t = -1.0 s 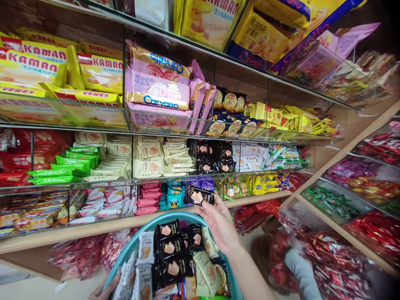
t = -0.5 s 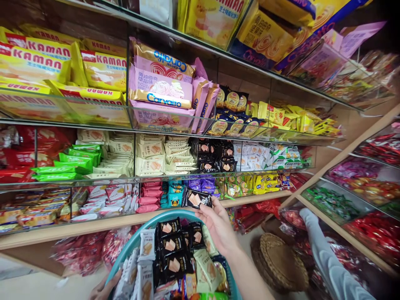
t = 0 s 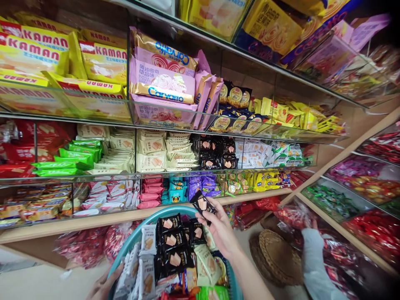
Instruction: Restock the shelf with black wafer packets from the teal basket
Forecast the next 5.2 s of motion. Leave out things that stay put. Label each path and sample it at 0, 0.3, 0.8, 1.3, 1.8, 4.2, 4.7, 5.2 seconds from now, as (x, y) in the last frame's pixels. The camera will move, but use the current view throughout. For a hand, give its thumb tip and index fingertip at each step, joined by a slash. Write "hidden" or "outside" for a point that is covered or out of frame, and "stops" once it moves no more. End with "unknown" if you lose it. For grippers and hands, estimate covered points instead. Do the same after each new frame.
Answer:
black wafer packet: (202, 204) (210, 219) (201, 224) (195, 229) (191, 227) (188, 234) stops
right hand: (204, 211)/(208, 199) (212, 218)/(212, 213) (201, 222)/(204, 217) (194, 229)/(194, 223) (197, 227)/(195, 223) (201, 141)/(202, 137) (205, 139)/(200, 134) (209, 145)/(202, 135)

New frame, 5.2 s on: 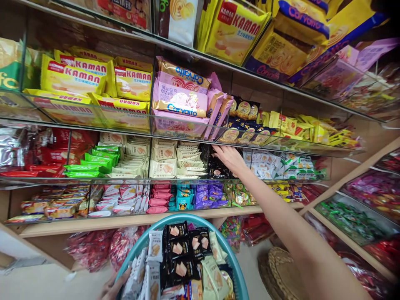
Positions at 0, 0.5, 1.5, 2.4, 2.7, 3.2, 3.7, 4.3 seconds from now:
teal plastic basket: hidden (180, 265) (180, 273) (180, 272) (181, 273) (181, 275) (180, 273) (190, 272)
black wafer packet: hidden (224, 158) (219, 229) hidden hidden (208, 241) (205, 236) (223, 254)
right hand: (218, 154)/(212, 144) (224, 164)/(219, 156) (217, 233)/(214, 212) (211, 248)/(196, 253) (213, 252)/(197, 255) (211, 245)/(210, 226) (205, 242)/(208, 225) (258, 283)/(231, 280)

